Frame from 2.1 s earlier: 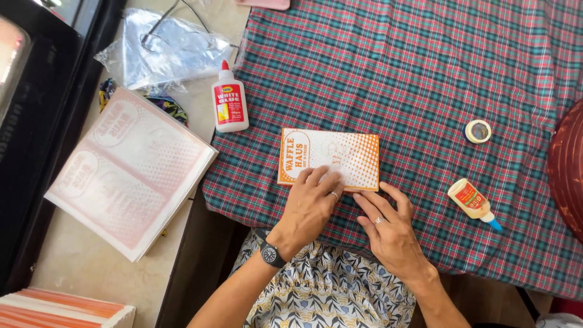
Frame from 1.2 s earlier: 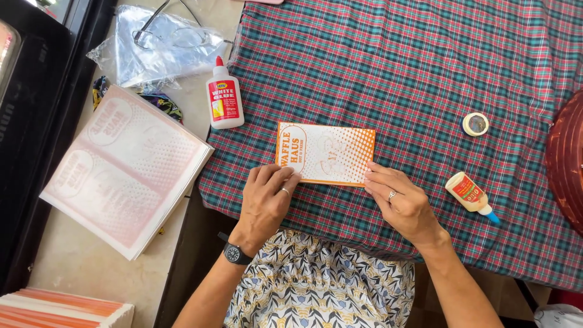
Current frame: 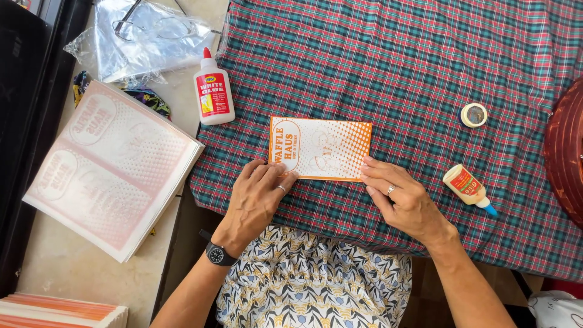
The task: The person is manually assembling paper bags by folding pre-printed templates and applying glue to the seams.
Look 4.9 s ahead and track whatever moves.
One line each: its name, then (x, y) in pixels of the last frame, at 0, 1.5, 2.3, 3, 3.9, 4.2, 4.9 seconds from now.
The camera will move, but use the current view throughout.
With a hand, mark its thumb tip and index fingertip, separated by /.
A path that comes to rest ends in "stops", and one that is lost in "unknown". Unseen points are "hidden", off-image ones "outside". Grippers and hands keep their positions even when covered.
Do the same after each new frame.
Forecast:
folded orange Waffle Haus paper bag: (320, 149) (320, 147) (321, 146) (327, 150) (331, 169) (308, 149) (307, 178)
small roll of tape: (474, 115) (473, 115) (368, 110) (277, 107) (405, 62) (411, 65) (411, 65)
left hand: (285, 179)/(295, 176) (366, 213)/(360, 173) (367, 215)/(361, 173) (369, 221)/(359, 173) (339, 217)/(361, 196) (329, 190)/(345, 167) (239, 176)/(212, 143)
right hand: (366, 185)/(359, 181) (447, 118)/(456, 110) (357, 124)/(362, 107) (267, 123)/(262, 105) (371, 90)/(371, 82) (346, 138)/(340, 120) (330, 172)/(324, 129)

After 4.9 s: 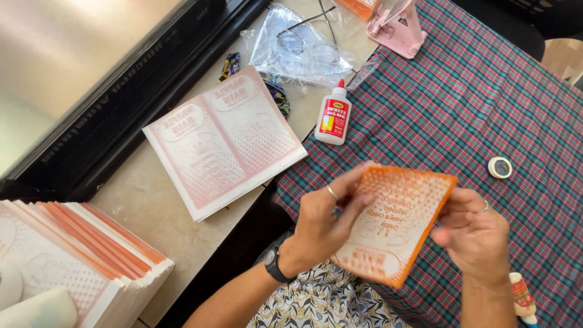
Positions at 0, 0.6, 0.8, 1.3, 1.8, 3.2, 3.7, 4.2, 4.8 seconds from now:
folded orange Waffle Haus paper bag: (394, 223) (367, 183) stops
stack of printed bag templates: (225, 141) (227, 139) (224, 140) (231, 139) (476, 218) (508, 278) (512, 275) (512, 288) (527, 266)
left hand: (369, 199)/(365, 164) (202, 164)/(156, 156) (207, 166)/(151, 156) (218, 169)/(173, 158) (414, 204)/(404, 189) (487, 269)/(486, 250) (465, 273)/(471, 236) (471, 263)/(467, 227) (486, 252)/(467, 232)
right hand: (435, 229)/(438, 191) (295, 134)/(301, 123) (267, 130)/(291, 119) (267, 134)/(282, 119) (522, 264)/(567, 256) outside (500, 289)/(542, 273) (502, 301)/(550, 288) (530, 298)/(560, 290)

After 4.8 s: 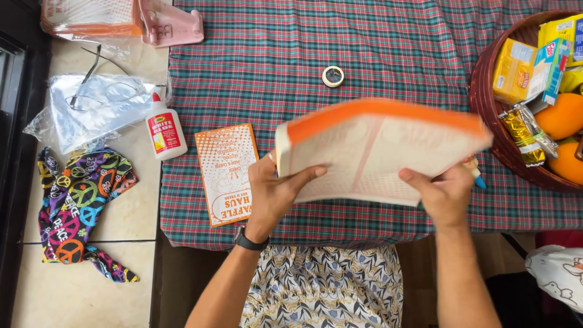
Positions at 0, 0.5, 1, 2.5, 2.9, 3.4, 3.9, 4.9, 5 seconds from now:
stack of printed bag templates: (375, 151) (353, 160) stops
left hand: (324, 169)/(308, 162) (323, 162)/(296, 151) (318, 217)/(306, 158) (316, 208)/(311, 199) (316, 208)/(311, 199) (316, 205)/(310, 198) (310, 200)/(306, 200) (305, 197)/(298, 200) (305, 196)/(298, 201)
right hand: (402, 171)/(418, 148) (377, 170)/(394, 157) (383, 171)/(403, 163) (351, 207)/(350, 203) (351, 205)/(349, 202) (350, 199)/(348, 199) (349, 207)/(349, 205) (350, 202)/(356, 200) (350, 201)/(355, 198)

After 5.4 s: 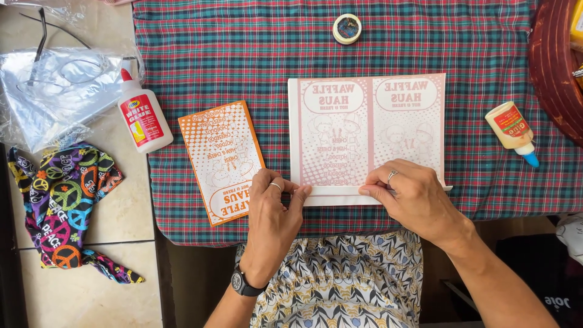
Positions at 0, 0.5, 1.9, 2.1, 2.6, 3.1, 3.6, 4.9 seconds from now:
left hand: (305, 186)/(297, 197) (304, 187)/(298, 199) (295, 195)/(312, 194) (319, 216)/(326, 193) (355, 237)/(360, 199) (366, 256)/(370, 194) (361, 250)/(391, 194) (361, 219)/(388, 190)
right hand: (364, 184)/(368, 189) (365, 186)/(369, 191) (362, 188)/(372, 189) (361, 187)/(372, 189) (385, 194)/(391, 190) (383, 191)/(390, 189) (403, 197)/(413, 192) (430, 188)/(440, 176)

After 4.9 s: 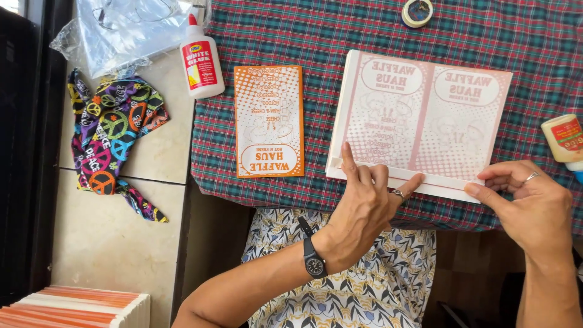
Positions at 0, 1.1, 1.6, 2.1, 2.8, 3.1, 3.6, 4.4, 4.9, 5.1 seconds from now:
small roll of tape: (417, 12) (462, 157) (477, 186) (408, 178) (493, 169) (422, 180) (418, 183) (386, 174) hidden hidden
single printed bag template sheet: (422, 123) (417, 117) (420, 117) (416, 121) (414, 115) (417, 117) (432, 124) (429, 128) (434, 126) (434, 129)
left hand: (394, 201)/(430, 174) (379, 192)/(427, 168) (392, 217)/(430, 169) (384, 219)/(379, 170) (384, 225)/(378, 169) (385, 221)/(379, 168) (403, 230)/(391, 169) (402, 212)/(399, 172) (345, 168)/(342, 157) (386, 189)/(387, 180)
right hand: (468, 185)/(482, 174) (446, 167)/(459, 142) (458, 196)/(470, 183) (403, 187)/(413, 173) (470, 186)/(484, 171) (412, 191)/(422, 176) (401, 195)/(416, 171) (400, 195)/(418, 174) (415, 189)/(417, 182) (416, 191)/(418, 183)

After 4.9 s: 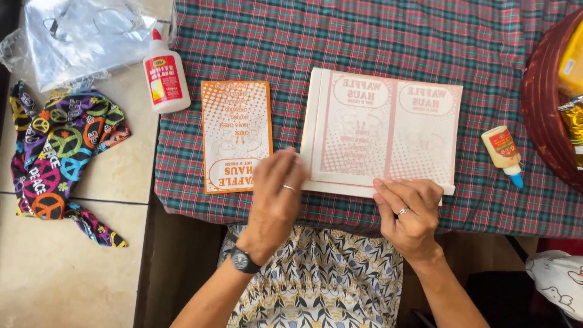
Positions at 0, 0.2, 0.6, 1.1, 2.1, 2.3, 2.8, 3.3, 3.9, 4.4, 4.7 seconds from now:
single printed bag template sheet: (386, 133) (386, 135) (387, 134) (388, 131) (362, 113) stops
left hand: (308, 174)/(305, 163) (347, 193)/(347, 184) (275, 159)/(284, 147) (308, 183)/(302, 187) (358, 190)/(358, 190) (353, 192)/(358, 189) (401, 181)/(391, 176) (396, 173)/(387, 171) (395, 173)/(386, 172) (394, 174)/(388, 166) (384, 185)/(378, 169)
right hand: (374, 192)/(376, 185) (375, 193)/(376, 185) (374, 193)/(375, 185) (352, 183)/(361, 177) (411, 180)/(411, 178) (410, 182)/(409, 183) (406, 182)/(408, 172) (412, 174)/(415, 177) (408, 178)/(412, 178) (421, 181)/(422, 180) (409, 195)/(403, 189)

